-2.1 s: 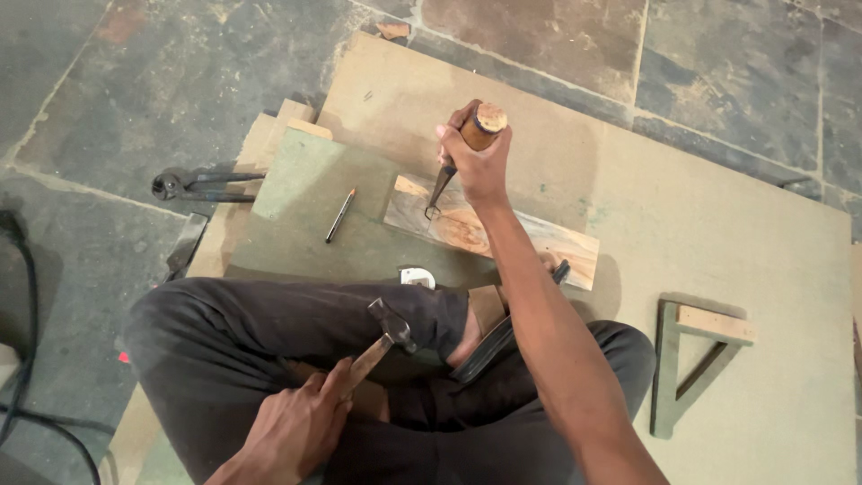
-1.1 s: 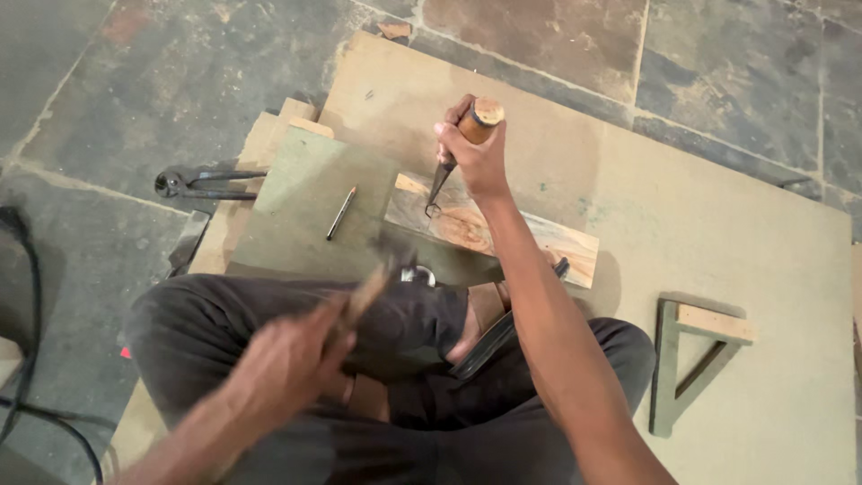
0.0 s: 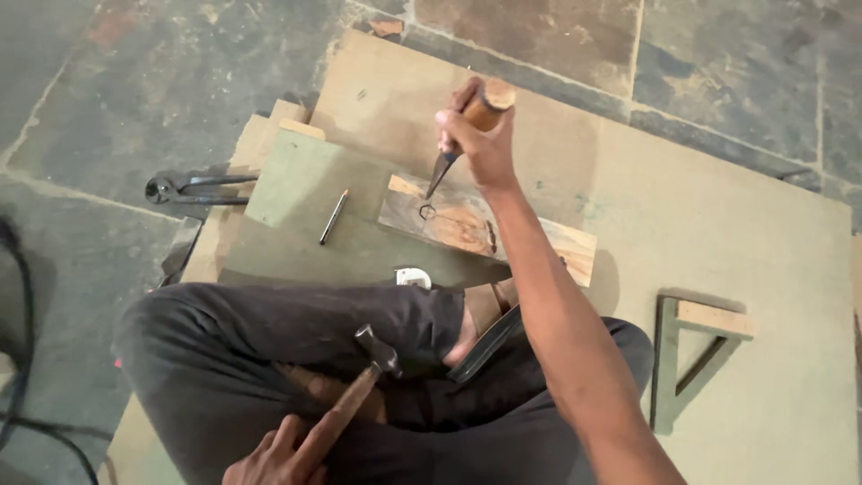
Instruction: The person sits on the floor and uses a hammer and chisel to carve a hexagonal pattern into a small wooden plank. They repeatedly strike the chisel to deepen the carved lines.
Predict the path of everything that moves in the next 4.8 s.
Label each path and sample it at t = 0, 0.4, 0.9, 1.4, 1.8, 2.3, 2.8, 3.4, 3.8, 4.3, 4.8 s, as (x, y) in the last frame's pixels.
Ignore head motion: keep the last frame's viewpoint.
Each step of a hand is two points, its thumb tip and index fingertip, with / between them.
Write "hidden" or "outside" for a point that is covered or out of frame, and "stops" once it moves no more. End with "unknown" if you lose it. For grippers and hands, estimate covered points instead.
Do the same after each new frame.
wooden-handled chisel: (458, 145) (446, 150) (443, 151) (446, 153) (460, 156) (508, 115) (496, 175) (513, 192) (510, 191) stops
ball-peen hammer: (323, 434) (325, 430) (328, 427) (358, 238) (313, 407) (362, 434) hidden hidden hidden hidden hidden
left hand: (315, 469)/(344, 391) (323, 465)/(357, 376) (332, 453)/(353, 377) (389, 230)/(402, 157) (312, 377)/(307, 329) (369, 281)/(373, 258) (461, 222)/(478, 220) (468, 219)/(483, 215) stops
right hand: (440, 117)/(459, 110) (421, 128)/(439, 125) (418, 130)/(435, 127) (424, 142)/(430, 123) (452, 128)/(472, 127) (501, 89)/(527, 72) (508, 142)/(533, 141) (518, 161)/(528, 161) (511, 163)/(520, 159) (505, 162)/(514, 158) (502, 162)/(512, 159)

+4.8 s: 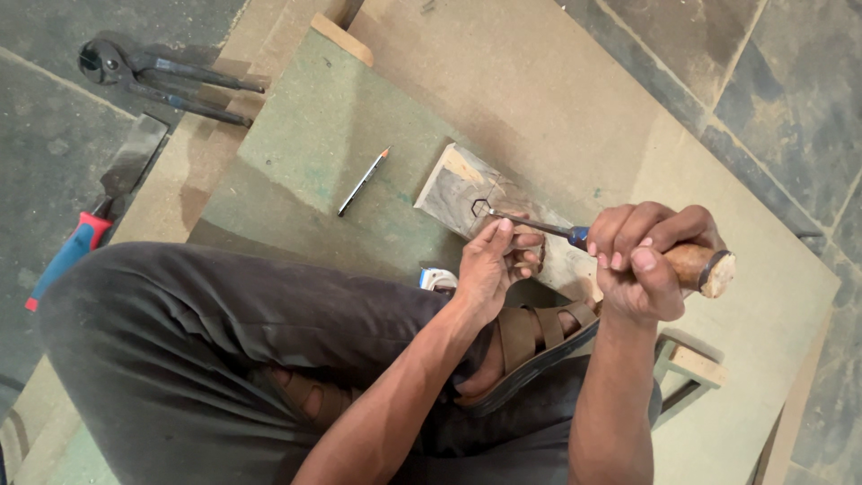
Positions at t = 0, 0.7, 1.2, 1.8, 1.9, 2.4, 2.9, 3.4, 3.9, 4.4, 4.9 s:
wooden-handled chisel: (589, 241) (588, 230) (595, 222) (586, 226) (585, 222) (580, 220) (566, 200) (698, 247) (636, 254) (599, 254) (596, 256)
ball-peen hammer: hidden hidden (380, 462) outside hidden hidden outside (308, 456) (393, 450) stops
left hand: (506, 221)/(525, 218) (506, 217)/(524, 217) (375, 476)/(355, 423) outside/(501, 462) outside unknown
right hand: (642, 250)/(653, 246) (639, 234)/(652, 230) (590, 193)/(615, 197) (583, 186)/(595, 195) (579, 185)/(592, 195) (570, 184)/(583, 198) (560, 165)/(573, 172) (728, 215)/(752, 210) (662, 237)/(670, 234) (654, 259)/(655, 251) (651, 254)/(653, 252)

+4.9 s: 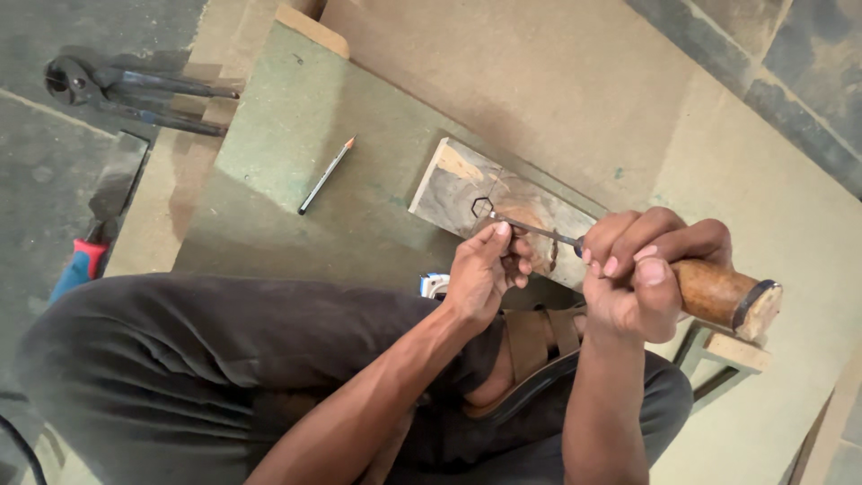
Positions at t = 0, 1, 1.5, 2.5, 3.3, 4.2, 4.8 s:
wooden-handled chisel: (597, 253) (602, 252) (604, 224) (575, 214) (573, 178) (606, 213) (598, 210)
ball-peen hammer: (387, 455) (387, 455) (387, 455) outside hidden (237, 388) (243, 391)
left hand: (503, 225)/(519, 236) (507, 223)/(526, 234) (477, 364)/(461, 332) (541, 453)/(422, 412) unknown
right hand: (649, 261)/(654, 255) (654, 252)/(661, 248) (602, 186)/(636, 185) (579, 165)/(585, 179) (575, 125)/(579, 138) (625, 153)/(643, 160) (611, 152)/(631, 164)

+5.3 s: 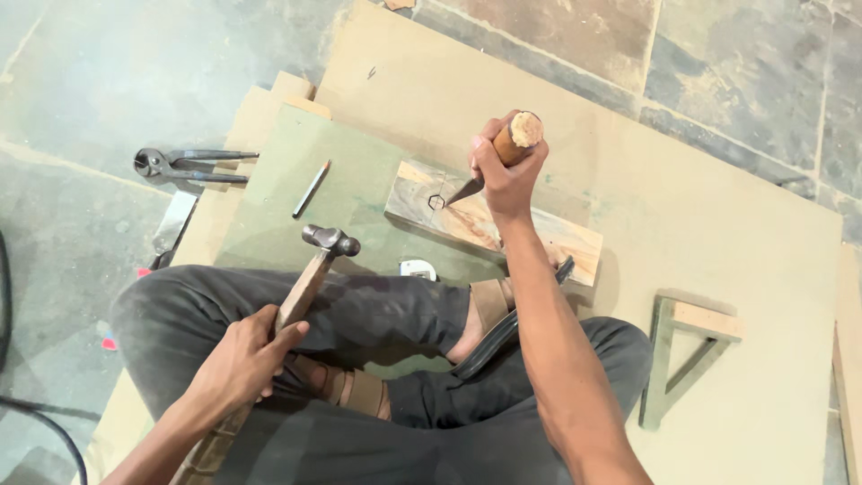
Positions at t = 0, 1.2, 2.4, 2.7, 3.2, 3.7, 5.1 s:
wooden-handled chisel: (486, 174) (481, 167) (471, 148) (464, 144) (462, 146) (477, 168) (503, 253)
ball-peen hammer: (273, 339) (353, 274) (346, 383) stops
left hand: (305, 322)/(280, 346) (389, 268)/(353, 253) (443, 197)/(442, 192) (440, 196)/(441, 187) (434, 204)/(444, 191) (419, 201)/(422, 198) (461, 241)/(479, 254)
right hand: (480, 139)/(495, 138) (464, 157)/(479, 129) (452, 112)/(470, 91) (446, 120)/(459, 84) (445, 120)/(463, 93) (461, 127)/(496, 115) (511, 240)/(525, 260)

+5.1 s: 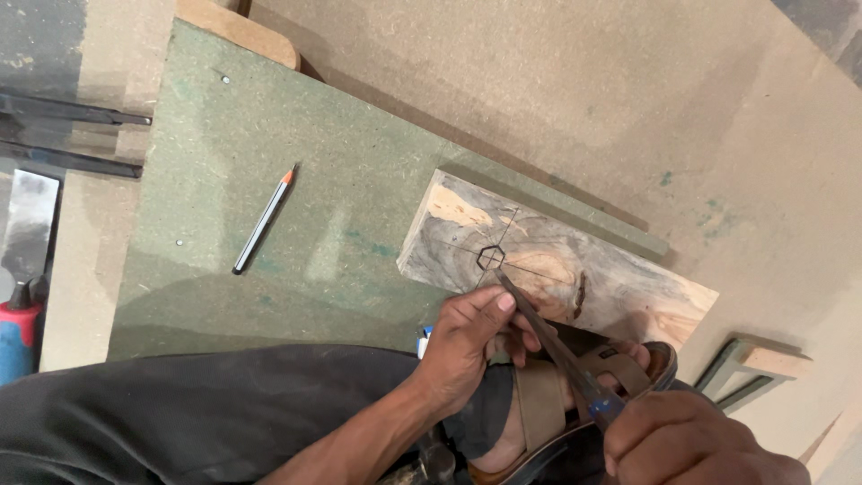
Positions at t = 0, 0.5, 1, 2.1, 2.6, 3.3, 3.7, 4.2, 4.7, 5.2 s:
wooden-handled chisel: (602, 400) (604, 398) (614, 389) (638, 318) (607, 285) (619, 275) (718, 346) (729, 412) (606, 332) (597, 347)
ball-peen hammer: (401, 478) (401, 478) (401, 478) outside hidden outside outside (389, 460) stops
left hand: (508, 295)/(532, 314) (508, 295)/(534, 315) (504, 288)/(524, 311) outside unknown
right hand: (665, 483)/(665, 484) (669, 477)/(669, 478) (734, 470)/(727, 459) (632, 276)/(659, 283) (607, 232)/(623, 227) (596, 231)/(623, 250) (758, 289)/(790, 272) (747, 402)/(785, 380) (698, 410)/(724, 404) (657, 392)/(646, 420)

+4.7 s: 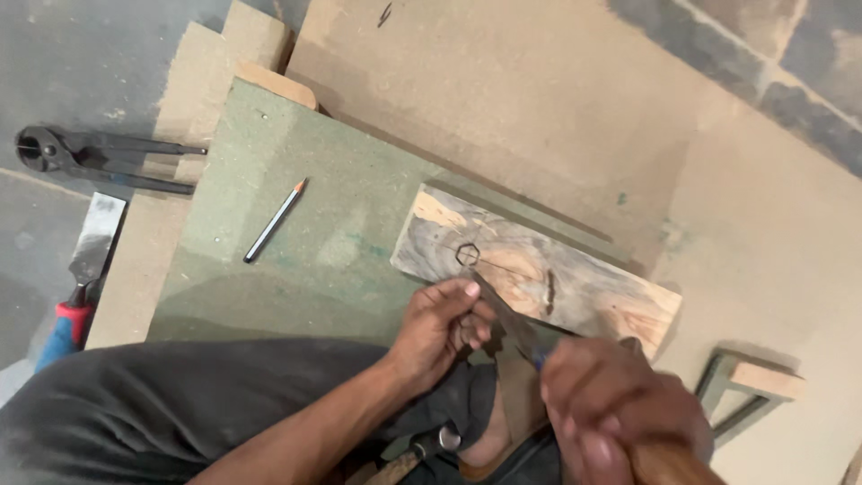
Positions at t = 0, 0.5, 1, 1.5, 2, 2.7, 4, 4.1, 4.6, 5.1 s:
wooden-handled chisel: (548, 366) (539, 380) (540, 380) (540, 378) (542, 372) (565, 287) (542, 249) (553, 243) (595, 246) (610, 282)
ball-peen hammer: (381, 477) (381, 477) (381, 477) (381, 477) (381, 477) (352, 484) hidden hidden outside outside
left hand: (473, 286)/(478, 301) (475, 296)/(485, 319) (478, 301)/(488, 324) (479, 300)/(488, 323) (477, 297)/(486, 321) (417, 461)/(405, 417) unknown
right hand: (586, 429)/(612, 425) (557, 414)/(564, 443) (552, 427)/(584, 446) (554, 419)/(593, 444) (556, 421)/(589, 446) (530, 267)/(587, 240) (527, 199)/(540, 213) (539, 199)/(550, 213) (625, 183)/(635, 188) (633, 229)/(662, 225)

